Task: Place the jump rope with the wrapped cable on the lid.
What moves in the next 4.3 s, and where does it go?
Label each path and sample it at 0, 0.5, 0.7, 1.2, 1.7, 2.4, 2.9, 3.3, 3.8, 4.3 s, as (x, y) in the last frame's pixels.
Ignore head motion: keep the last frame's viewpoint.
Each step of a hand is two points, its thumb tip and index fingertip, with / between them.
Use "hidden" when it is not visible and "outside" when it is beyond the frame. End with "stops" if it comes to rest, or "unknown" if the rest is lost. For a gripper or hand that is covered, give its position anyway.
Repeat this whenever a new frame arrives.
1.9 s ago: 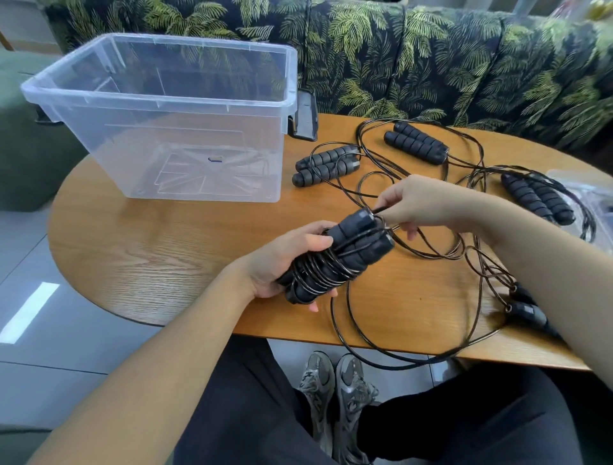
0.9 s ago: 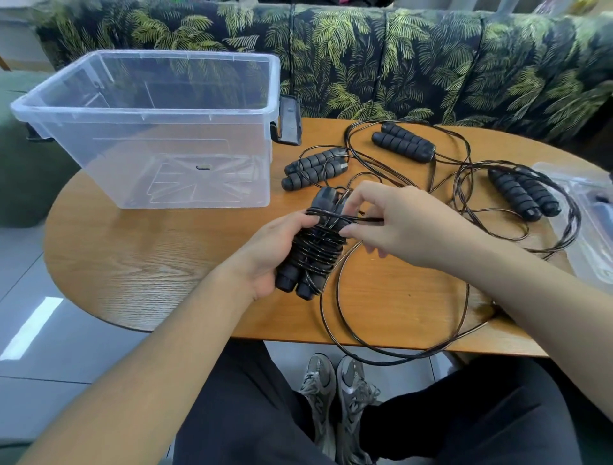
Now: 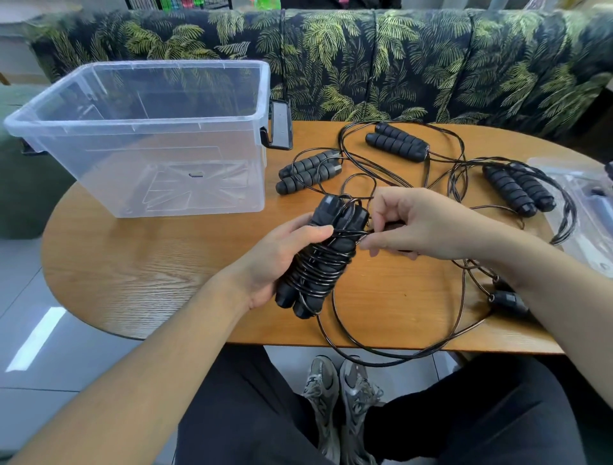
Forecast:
black jump rope with wrapped cable: (322, 256) (325, 244) (313, 232) (336, 218) (348, 241) (358, 252) (363, 259) (361, 266) (359, 277) (366, 273)
left hand: (330, 230)/(341, 228) (338, 220)/(332, 207) (324, 207)/(310, 194) (358, 227)/(336, 192) (365, 221)/(349, 199) (360, 209)/(363, 221) (371, 227)/(370, 224) (374, 239)/(370, 228) (385, 256)/(381, 239) (398, 252)/(387, 234)
right hand: (361, 244)/(378, 232) (368, 247)/(367, 212) (383, 204)/(394, 178) (388, 194)/(385, 184) (404, 205)/(400, 188) (401, 231)/(407, 219) (413, 249)/(411, 241) (411, 253)/(409, 248) (407, 261)/(406, 253) (408, 256)/(410, 239)

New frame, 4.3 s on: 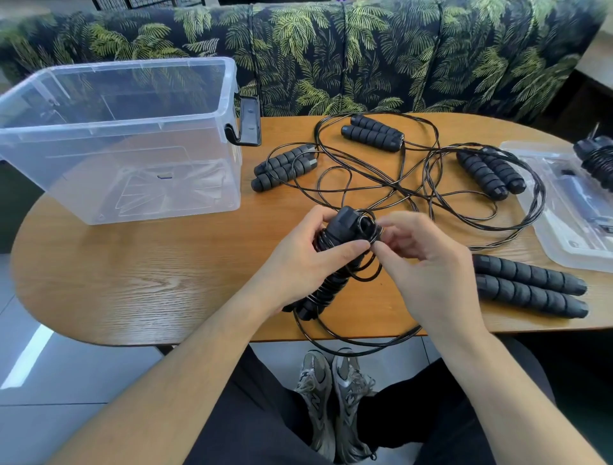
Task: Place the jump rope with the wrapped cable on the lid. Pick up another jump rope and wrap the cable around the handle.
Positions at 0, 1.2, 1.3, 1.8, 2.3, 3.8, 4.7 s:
black jump rope with wrapped cable: (335, 264) (356, 186) (373, 179) (484, 178) (574, 153) (561, 159) (561, 159)
black jump rope with foam handles: (530, 286) (530, 286) (530, 286) (530, 286) (530, 286) (530, 286) (509, 276)
left hand: (365, 241)/(354, 224) (381, 185)/(362, 172) (402, 170)/(382, 161) (493, 146)/(515, 150) (578, 146)/(545, 133) (542, 161)/(551, 160) (453, 252)/(446, 256)
right hand: (375, 244)/(374, 228) (416, 203)/(410, 195) (408, 202)/(401, 188) (496, 167)/(488, 165) outside/(583, 153) (567, 191)/(557, 187) (497, 302)/(491, 243)

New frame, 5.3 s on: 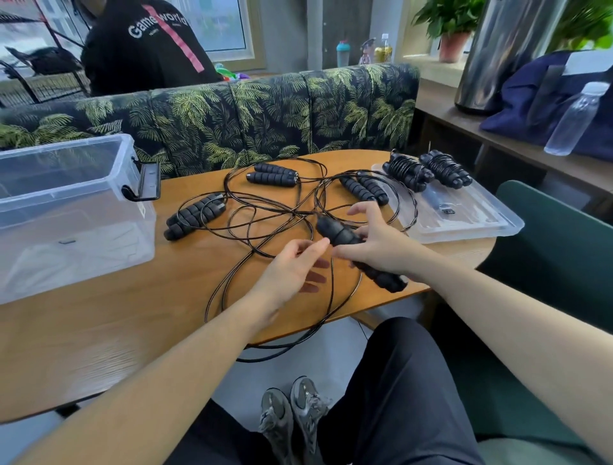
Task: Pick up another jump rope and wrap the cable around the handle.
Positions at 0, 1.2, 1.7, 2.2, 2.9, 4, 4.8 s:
black jump rope with foam handles: (359, 251) (156, 267) (191, 252) (150, 256) (220, 251) (158, 283) (248, 259)
left hand: (324, 238)/(324, 248) (182, 246)/(180, 247) (195, 219)/(216, 222) (162, 220)/(162, 230) (248, 232)/(245, 205) (197, 259)/(185, 253) (267, 258)/(256, 245)
right hand: (331, 254)/(345, 216) (236, 223)/(242, 228) (214, 239)/(219, 236) (257, 246)/(264, 246) (240, 212)/(243, 219) (282, 225)/(279, 198) (274, 235)/(270, 229)

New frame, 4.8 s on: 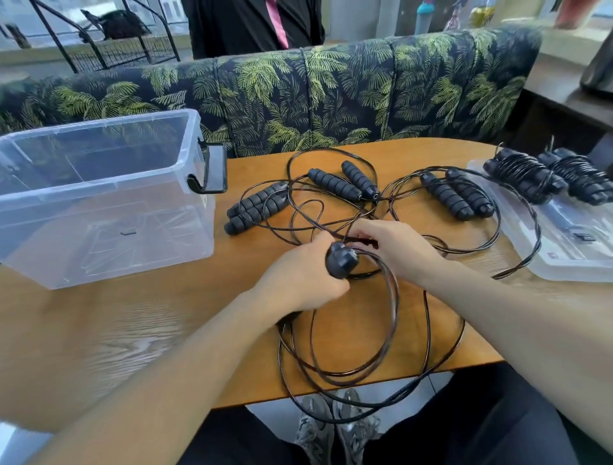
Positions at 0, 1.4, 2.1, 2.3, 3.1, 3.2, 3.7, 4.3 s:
black jump rope with foam handles: (321, 273) (230, 251) (181, 299) (212, 292) (214, 282) (220, 285) (200, 303) (215, 344)
left hand: (348, 279)/(336, 260) (262, 237)/(250, 217) (222, 256)/(214, 253) (251, 255)/(249, 247) (229, 234)/(234, 236) (236, 239)/(236, 235) (217, 257)/(222, 254) (246, 322)/(254, 297)
right hand: (352, 246)/(347, 237) (355, 268)/(346, 271) (357, 269)/(345, 283) (344, 274)/(332, 291) (353, 294)/(354, 283) (363, 291)/(357, 289) (315, 252)/(304, 250) (264, 256)/(256, 251)

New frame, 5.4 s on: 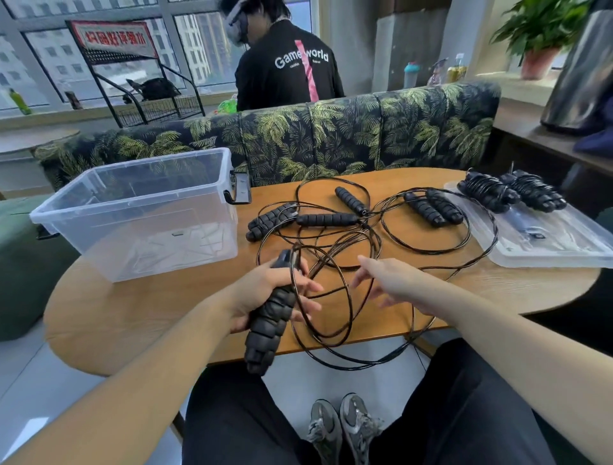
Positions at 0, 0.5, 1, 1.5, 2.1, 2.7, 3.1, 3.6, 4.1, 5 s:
black jump rope with foam handles: (272, 312) (346, 282) (334, 271) (359, 272) (331, 266) (328, 260) (347, 264) (316, 248) (335, 267) (307, 256)
black jump rope with foam handles: (336, 214) (336, 214) (336, 214) (336, 214) (349, 202) (360, 245) (349, 199) (356, 246) (381, 261) (357, 252)
left hand: (309, 283)/(311, 274) (374, 254)/(372, 245) (362, 249)/(361, 243) (398, 240)/(401, 240) (374, 235)/(377, 234) (354, 228)/(348, 223) (373, 233)/(375, 228) (328, 211)/(325, 214) (355, 229)/(364, 230) (300, 216)/(309, 212)
right hand: (359, 256)/(350, 290) (382, 267)/(397, 292) (385, 263)/(394, 275) (376, 278)/(398, 293) (391, 235)/(391, 247) (378, 220)/(369, 222) (381, 221)/(381, 219) (381, 247)/(386, 258) (362, 230)/(363, 241) (369, 243)/(371, 248)

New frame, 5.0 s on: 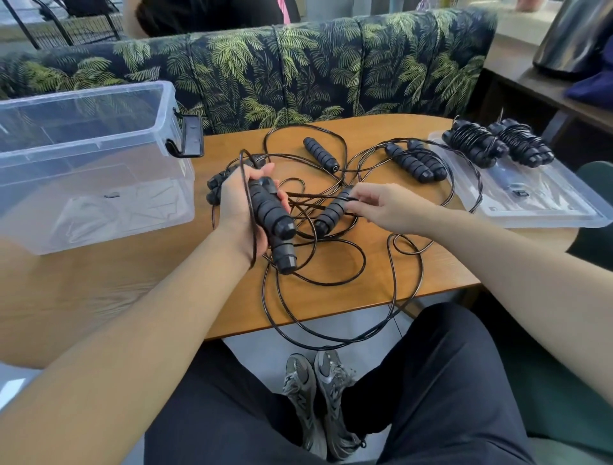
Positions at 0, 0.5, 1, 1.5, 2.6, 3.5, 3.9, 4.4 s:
black jump rope with foam handles: (274, 221) (289, 236) (250, 223) (230, 239) (213, 257) (202, 296) (234, 267) (262, 233)
black jump rope with foam handles: (331, 213) (324, 211) (315, 213) (330, 225) (319, 232) (327, 232) stops
left hand: (263, 173)/(275, 168) (302, 193)/(325, 179) (251, 174)/(269, 168) (243, 191)/(261, 188) (223, 209)/(241, 205) (252, 266)/(248, 267) (274, 255)/(269, 229) (293, 238)/(287, 190)
right hand: (345, 204)/(347, 210) (314, 189)/(305, 191) (327, 200)/(334, 207) (310, 190)/(307, 193) (318, 220)/(338, 227) (340, 216)/(342, 215) (349, 207)/(353, 197) (326, 184)/(313, 186)

